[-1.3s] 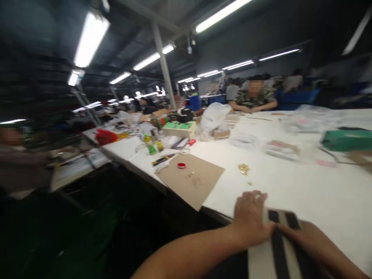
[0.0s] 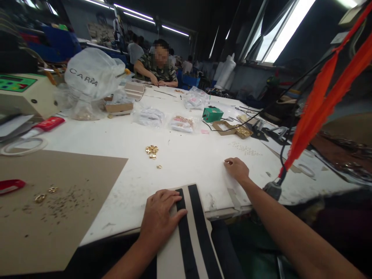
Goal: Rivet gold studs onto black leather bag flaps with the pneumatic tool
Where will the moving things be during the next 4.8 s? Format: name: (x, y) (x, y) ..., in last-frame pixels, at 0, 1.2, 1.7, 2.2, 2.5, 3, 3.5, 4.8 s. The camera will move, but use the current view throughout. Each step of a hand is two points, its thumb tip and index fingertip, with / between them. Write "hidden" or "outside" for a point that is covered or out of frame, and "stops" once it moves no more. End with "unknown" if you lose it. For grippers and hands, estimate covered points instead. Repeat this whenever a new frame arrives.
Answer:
black leather bag flap with wrapped handle: (187, 236) (193, 257) (192, 261) (193, 262) (192, 264) (190, 263) (192, 260) (192, 264)
grey pneumatic tool on orange strap: (272, 191) (272, 191) (272, 191) (272, 191) (272, 191) (272, 191) (270, 202) (210, 170)
left hand: (183, 210)/(182, 200) (186, 213)/(183, 202) (188, 215)/(183, 203) (188, 215)/(184, 201) (188, 215)/(183, 201) (186, 210)/(183, 197) (188, 212)/(185, 200) (189, 215)/(185, 202)
right hand: (227, 163)/(225, 163) (214, 166)/(213, 169) (213, 167)/(212, 168) (187, 204)/(187, 207) (184, 204)/(184, 207) (184, 201)/(184, 202) (266, 211)/(276, 204) (181, 182)/(186, 188)

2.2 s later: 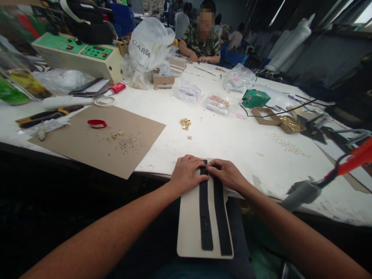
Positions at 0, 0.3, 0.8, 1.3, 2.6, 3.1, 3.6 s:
grey pneumatic tool on orange strap: (302, 195) (302, 195) (302, 195) (304, 197) (232, 142) (224, 140) (231, 143)
right hand: (209, 168)/(208, 171) (206, 168)/(205, 170) (206, 167)/(206, 167) (292, 200)/(307, 199) (210, 145)/(214, 152) (205, 149)/(212, 153) (204, 149)/(209, 158)

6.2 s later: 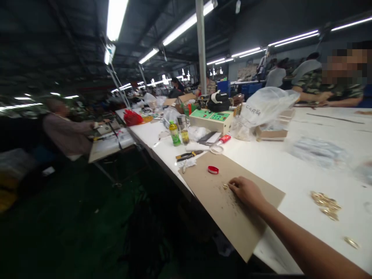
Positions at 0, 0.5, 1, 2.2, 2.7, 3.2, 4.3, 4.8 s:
gold ring stud: (229, 184) (295, 220) hidden hidden hidden hidden hidden hidden
right hand: (229, 184)/(228, 185) (299, 232)/(295, 231) unknown

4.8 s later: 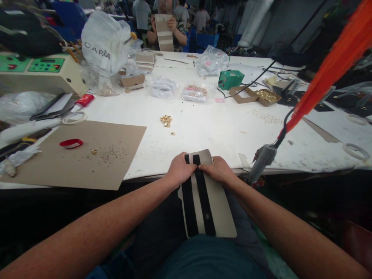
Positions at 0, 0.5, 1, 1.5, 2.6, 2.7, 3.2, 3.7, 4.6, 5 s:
black leather bag flap with wrapped handle: (205, 195) (205, 201) (203, 196) (203, 198) (202, 201) (202, 202) (202, 204) (203, 199) (203, 201) (203, 202)
grey pneumatic tool on orange strap: (262, 162) (262, 162) (262, 162) (262, 162) (262, 162) (262, 162) (262, 162) (262, 162) (245, 141) (218, 137)
small round gold rivet cap: hidden hidden hidden hidden hidden (203, 161) (199, 162) (196, 164) stops
left hand: (195, 166)/(194, 161) (198, 169)/(200, 163) (198, 168)/(198, 161) (197, 169)/(197, 162) (200, 171)/(198, 162) (200, 171)/(198, 162) (199, 169)/(198, 160) (198, 167)/(198, 160) (201, 170)/(200, 163) (201, 170)/(199, 163)
right hand: (201, 166)/(203, 169) (200, 165)/(201, 167) (241, 135)/(239, 132) (240, 136)/(239, 138) (219, 149)/(217, 152) (206, 159)/(205, 162) (198, 164)/(198, 165) (211, 160)/(211, 164) (224, 146)/(231, 148) (198, 143)/(203, 146)

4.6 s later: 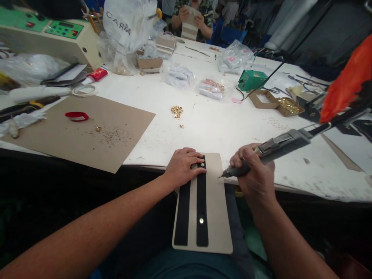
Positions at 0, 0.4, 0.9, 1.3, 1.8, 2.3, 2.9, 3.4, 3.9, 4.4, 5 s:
black leather bag flap with wrapped handle: (202, 203) (200, 202) (200, 202) (199, 201) (198, 198) (200, 207) (207, 210) (214, 219) (209, 226) (219, 219) (210, 201)
grey pneumatic tool on orange strap: (273, 150) (243, 138) (240, 139) (230, 136) (234, 132) (218, 138) (274, 182) (291, 180) stops
gold ring stud: hidden hidden hidden hidden hidden hidden hidden hidden hidden (213, 241) (211, 210)
gold ring stud: hidden hidden hidden hidden hidden hidden hidden hidden (200, 174) (204, 161) hidden
left hand: (205, 170)/(205, 162) (206, 170)/(205, 163) (206, 171)/(205, 163) (206, 171)/(205, 162) (206, 170)/(205, 162) (204, 170)/(203, 161) (203, 171)/(200, 161) (203, 172)/(198, 168) (196, 181)/(194, 172) (192, 161)/(204, 165) (195, 180)/(199, 178)
right hand: (242, 149)/(248, 154) (212, 140)/(216, 145) (209, 143)/(215, 148) (201, 145)/(208, 148) (204, 142)/(213, 146) (193, 148)/(203, 150) (262, 181)/(260, 179) (222, 201)/(214, 191) (211, 258)/(205, 246) (240, 181)/(234, 166) (230, 193)/(233, 185)

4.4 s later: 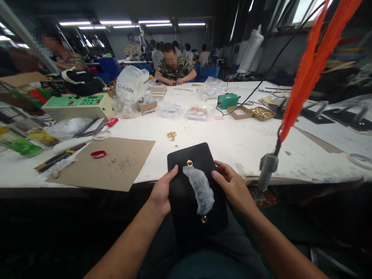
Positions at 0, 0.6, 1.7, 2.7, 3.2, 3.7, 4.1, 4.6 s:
black leather bag flap with wrapped handle: (196, 192) (196, 189) (193, 186) (205, 194) outside outside hidden hidden
gold ring stud: (204, 219) (205, 203) hidden (209, 214) outside hidden hidden hidden
left hand: (181, 164)/(192, 167) (190, 182)/(194, 181) (198, 192)/(200, 192) (198, 201)/(202, 199) unknown
right hand: (213, 170)/(213, 163) (215, 184)/(218, 179) (206, 208)/(201, 203) (221, 194)/(221, 198) outside (282, 148)/(278, 152) (173, 152)/(175, 157) (115, 157)/(113, 158)

